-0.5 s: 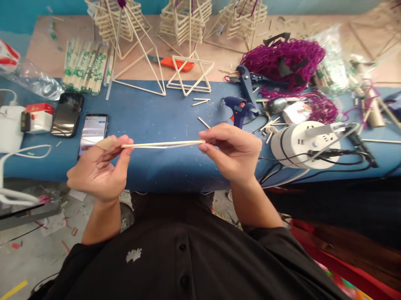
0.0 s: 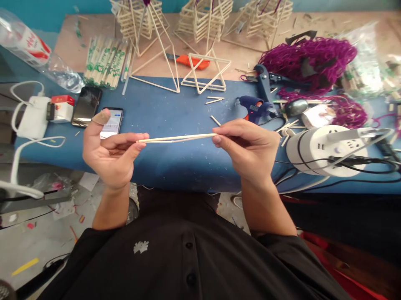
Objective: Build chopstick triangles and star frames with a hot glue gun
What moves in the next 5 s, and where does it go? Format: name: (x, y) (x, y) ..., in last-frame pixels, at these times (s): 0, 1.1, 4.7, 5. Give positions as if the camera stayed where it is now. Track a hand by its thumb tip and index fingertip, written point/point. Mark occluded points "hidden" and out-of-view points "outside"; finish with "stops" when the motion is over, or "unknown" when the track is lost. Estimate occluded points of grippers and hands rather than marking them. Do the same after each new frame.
wooden chopstick triangle: (175, 138) (179, 144) (173, 127) (173, 127)
blue hot glue gun: (254, 107) (254, 107) (223, 139) (222, 142)
left hand: (148, 139)/(108, 114) (155, 140)/(113, 111) (188, 156)/(194, 131) (187, 155)/(194, 130)
right hand: (209, 136)/(212, 132) (210, 138)/(214, 138) (221, 152)/(226, 151) (219, 155)/(225, 153)

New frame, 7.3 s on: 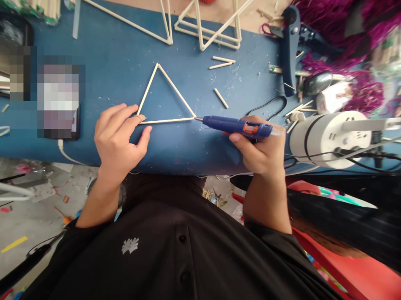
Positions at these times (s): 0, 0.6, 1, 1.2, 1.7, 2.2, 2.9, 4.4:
wooden chopstick triangle: (163, 102) (166, 113) (167, 114) (173, 107) (162, 104) stops
blue hot glue gun: (238, 127) (263, 112) (248, 122) (242, 126) (236, 136) (232, 131) (232, 130) (228, 131)
left hand: (145, 133)/(151, 114) (177, 149)/(182, 137) (149, 129)/(164, 125) (157, 123)/(171, 120) (165, 128)/(176, 126) (174, 147)/(184, 129) stops
right hand: (224, 136)/(228, 133) (253, 120)/(240, 120) unknown

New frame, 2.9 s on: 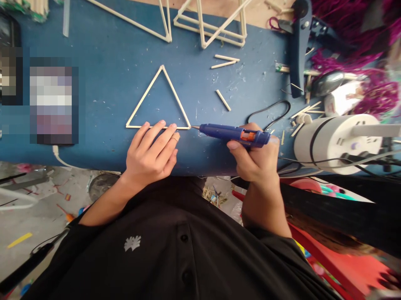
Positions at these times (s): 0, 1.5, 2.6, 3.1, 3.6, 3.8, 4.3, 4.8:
wooden chopstick triangle: (160, 107) (160, 108) (159, 107) (160, 109) (158, 108) (155, 116) (157, 113) (156, 111)
blue hot glue gun: (234, 135) (230, 136) (230, 134) (241, 127) (249, 131) (261, 132) (221, 148) (217, 149)
left hand: (173, 151)/(182, 134) (173, 151)/(182, 135) (174, 150)/(179, 136) (148, 141)/(151, 119) (146, 131)/(160, 123) (159, 138)/(171, 123) (145, 135)/(156, 131) (158, 135)/(163, 136)
right hand: (224, 142)/(229, 143) (221, 144)/(229, 146) (222, 140)/(224, 141) (233, 137)/(224, 132) (240, 142)/(230, 136) (254, 143)/(239, 140) (213, 158)/(212, 150) (209, 157)/(211, 153)

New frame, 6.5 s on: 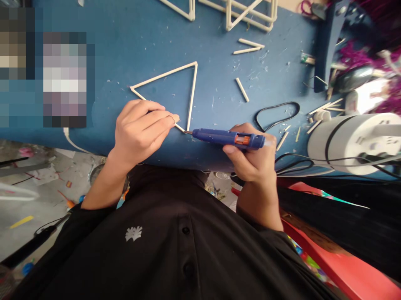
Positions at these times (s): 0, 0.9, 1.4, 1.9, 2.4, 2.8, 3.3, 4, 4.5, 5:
blue hot glue gun: (228, 138) (235, 137) (230, 141) (227, 140) (234, 137) (227, 138) (227, 143) (339, 77) (308, 79) (308, 79)
left hand: (168, 122)/(177, 123) (169, 122)/(177, 123) (169, 121)/(174, 121) (169, 121)/(175, 121) (169, 121)/(175, 122) (162, 120)/(171, 115) (106, 122)/(106, 113) (157, 112)/(168, 111) (155, 120)/(153, 100) (155, 121)/(144, 82)
right hand: (220, 146)/(224, 143) (225, 144)/(228, 141) (220, 149)/(225, 143) (218, 148)/(222, 142) (225, 145)/(227, 141) (217, 147)/(221, 140) (218, 151)/(221, 139) (302, 92)/(308, 118) unknown

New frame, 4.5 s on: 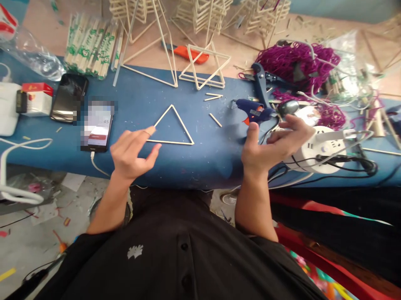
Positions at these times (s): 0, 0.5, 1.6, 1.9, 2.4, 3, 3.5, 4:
left hand: (158, 143)/(157, 130) (158, 145)/(150, 121) (159, 142)/(152, 119) (158, 142)/(152, 120) (158, 142)/(151, 118) (157, 143)/(149, 119) (142, 142)/(140, 118) (142, 141)/(143, 124)

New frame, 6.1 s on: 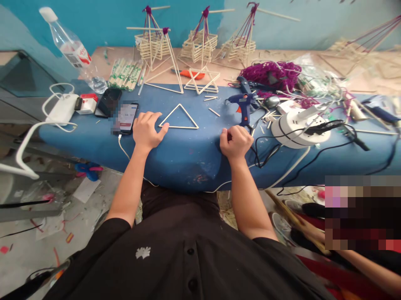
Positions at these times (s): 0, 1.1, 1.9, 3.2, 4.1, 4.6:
wooden chopstick triangle: (179, 119) (179, 119) (179, 119) (175, 111) (167, 107) (159, 102)
left hand: (167, 124)/(162, 116) (172, 129)/(165, 117) (173, 130)/(167, 116) (164, 116)/(163, 115) (158, 114)/(158, 113) (148, 111)/(146, 110)
right hand: (224, 131)/(230, 140) (191, 132)/(199, 119) (187, 130)/(190, 120) (166, 110)/(162, 117) (197, 61)/(195, 74) (219, 87)/(220, 89)

